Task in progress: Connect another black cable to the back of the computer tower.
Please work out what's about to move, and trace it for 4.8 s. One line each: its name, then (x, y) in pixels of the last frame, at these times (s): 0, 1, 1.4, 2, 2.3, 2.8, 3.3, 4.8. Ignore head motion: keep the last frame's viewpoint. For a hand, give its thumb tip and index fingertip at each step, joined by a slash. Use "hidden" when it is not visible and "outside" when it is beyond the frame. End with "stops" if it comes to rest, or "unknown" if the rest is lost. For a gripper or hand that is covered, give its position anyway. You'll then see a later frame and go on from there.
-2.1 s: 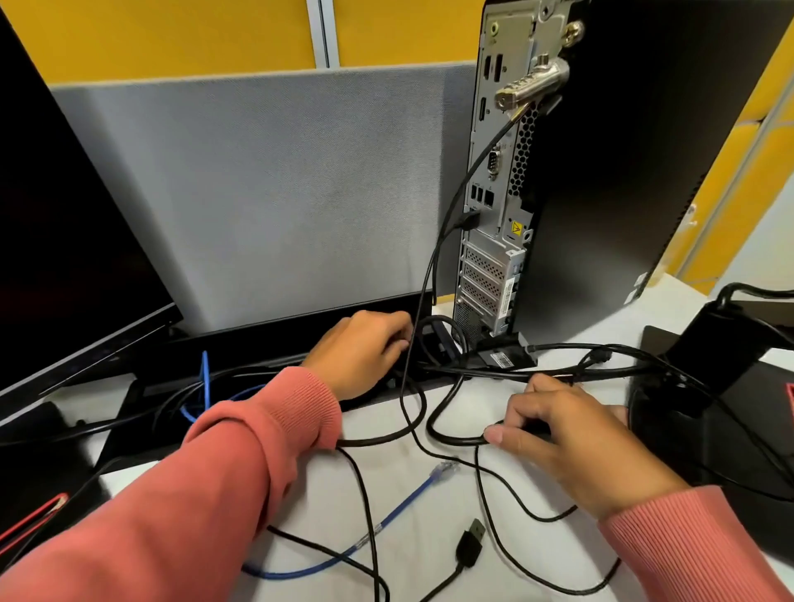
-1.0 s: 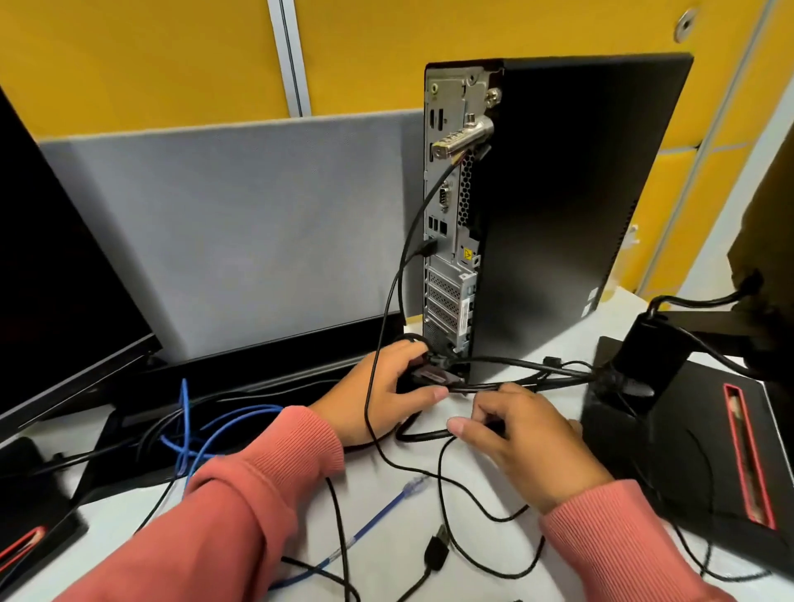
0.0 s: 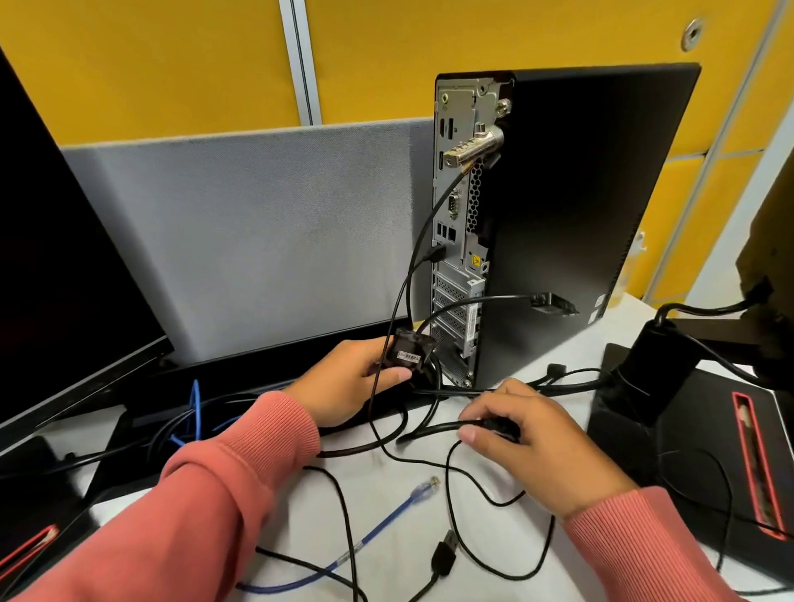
black display adapter cable with labeled box: (469, 300) (490, 321) (502, 335) (441, 334) (391, 320) (349, 324) (295, 321) (298, 305)
thick black power cord: (469, 425) (433, 401) stops
left hand: (408, 370)/(416, 362) (416, 396)/(413, 344) (393, 384)/(391, 330) (399, 369)/(396, 321) (371, 372)/(371, 323) (337, 351)/(350, 363) (309, 349)/(323, 334) (324, 347)/(329, 303)
right hand: (456, 430)/(459, 424) (501, 309)/(462, 317) (513, 325)/(489, 317) (446, 329)/(423, 324) (399, 311)/(376, 315) (359, 322)/(342, 330) (383, 319)/(395, 285) (333, 286)/(318, 252)

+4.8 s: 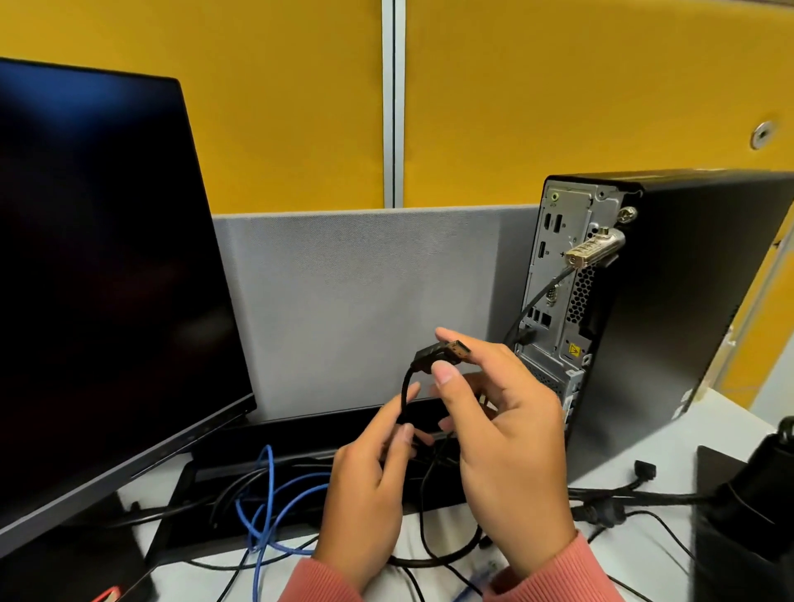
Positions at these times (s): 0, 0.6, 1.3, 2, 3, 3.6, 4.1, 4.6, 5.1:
black display adapter cable with labeled box: (406, 385) (413, 367) (405, 368) (437, 298) (467, 309) (471, 309) stops
left hand: (407, 423)/(418, 378) (401, 381)/(410, 353) (398, 381)/(412, 356) (463, 273)/(476, 271) (519, 251)/(514, 259) (529, 245)/(527, 245) (500, 263)/(497, 284) stops
right hand: (442, 369)/(434, 335) (425, 378)/(411, 350) (415, 381)/(404, 346) (714, 104)/(655, 106) (673, 164)/(611, 166) (670, 164)/(609, 166) (667, 167)/(606, 169) stops

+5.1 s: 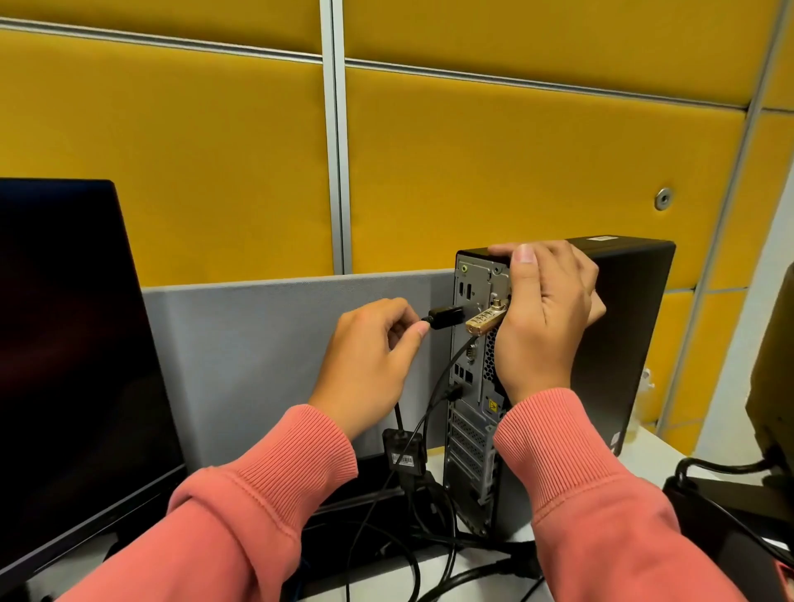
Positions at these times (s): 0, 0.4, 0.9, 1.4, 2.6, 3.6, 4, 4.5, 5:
black HDMI cable: outside outside outside outside outside (455, 549) (440, 564) (452, 511) (442, 492)
left hand: (421, 324)/(419, 343) (412, 346)/(422, 339) (379, 443)/(399, 379) outside outside (440, 594)/(459, 542) (448, 575)/(437, 570) (415, 542)/(419, 566) (393, 535)/(401, 557)
right hand: (535, 250)/(494, 250) (525, 250)/(489, 255) (505, 261)/(489, 254) (466, 465)/(455, 429) outside (487, 577)/(524, 509) (510, 574)/(547, 515) (519, 574)/(589, 505) (490, 579)/(500, 537)

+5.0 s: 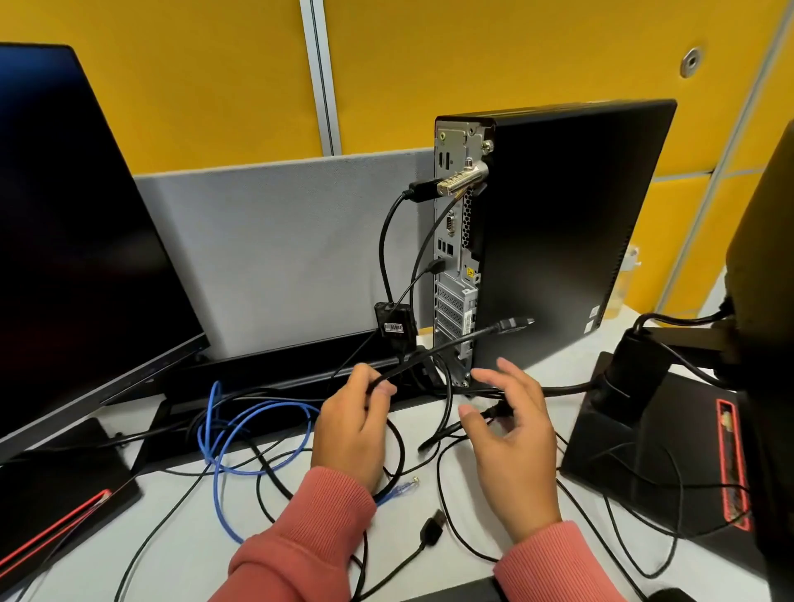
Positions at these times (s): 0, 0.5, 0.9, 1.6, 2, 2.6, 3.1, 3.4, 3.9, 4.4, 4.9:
black HDMI cable: (428, 353) (422, 349) (422, 370) (313, 322) (306, 318) (216, 318) (189, 320) (194, 326) (238, 321) (235, 314) (197, 285)
thin black USB cable: (375, 330) (375, 330) hidden hidden hidden (396, 318) (382, 334) (375, 335) (352, 348) stops
left hand: (382, 378)/(390, 395) (375, 382)/(391, 361) (364, 378)/(361, 335) (322, 380)/(357, 337) (327, 373)/(357, 335) (290, 316)/(303, 315) (245, 322)/(262, 323) (246, 321)/(264, 324) (274, 325)/(283, 295) (273, 325)/(289, 297) (274, 285)/(283, 263)
right hand: (462, 407)/(470, 374) (463, 352)/(512, 304) (495, 341)/(527, 318) (404, 328)/(436, 355) (367, 331)/(369, 343) (340, 314)/(340, 293) (340, 333)/(347, 301) (343, 335)/(343, 305) (380, 219)/(377, 253) (461, 133)/(448, 144) (466, 126)/(453, 133)

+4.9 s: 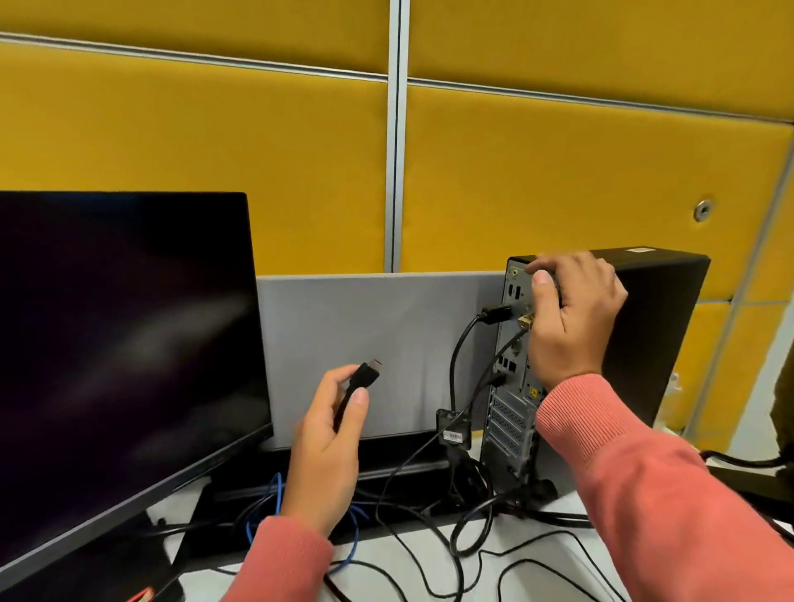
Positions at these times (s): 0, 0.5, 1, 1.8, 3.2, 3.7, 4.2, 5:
black HDMI cable: (342, 407) (385, 330) (468, 301) (478, 296) (479, 299) (481, 296) (486, 297) (471, 302)
left hand: (362, 391)/(375, 373) (412, 319)/(416, 323) (490, 289)/(493, 303) (493, 282)/(488, 299) (486, 296)/(492, 293) (489, 298)/(492, 294) (491, 299)/(500, 289) (485, 294)/(479, 305)
right hand: (544, 274)/(530, 276) (555, 290)/(541, 279) (552, 298)/(540, 268) (550, 297)/(543, 274) (546, 296)/(543, 274) (548, 296)/(544, 276) (545, 298)/(542, 275) (548, 299)/(551, 280)

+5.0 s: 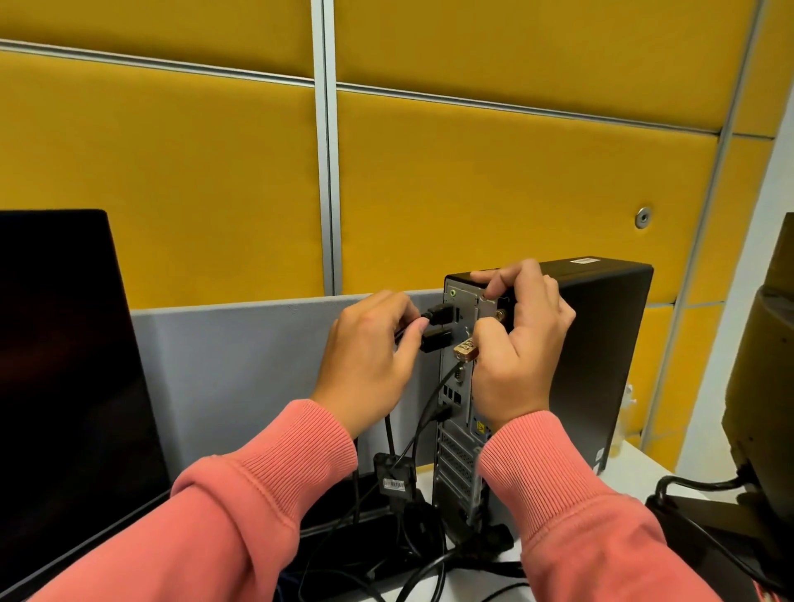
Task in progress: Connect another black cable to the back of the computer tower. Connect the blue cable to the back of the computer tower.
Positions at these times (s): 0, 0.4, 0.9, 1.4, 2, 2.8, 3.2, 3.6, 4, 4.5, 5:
black HDMI cable: (409, 326) (408, 327) (365, 403) stops
thick black power cord: (474, 544) (474, 544) (474, 544) (474, 544) (489, 586) (461, 597) (440, 551) (422, 524) (428, 536) (435, 537) (443, 530)
left hand: (420, 318)/(414, 332) (413, 328)/(415, 326) (347, 490)/(371, 421) outside outside outside/(477, 591) (435, 566)/(454, 540) (427, 524)/(432, 538) (430, 533)/(430, 544) (436, 539)/(433, 540) (441, 536)/(435, 528)
right hand: (487, 323)/(489, 301) (488, 315)/(488, 297) (474, 325)/(477, 295) outside/(438, 536) outside/(468, 601) outside outside outside outside/(426, 594) outside/(425, 597) outside

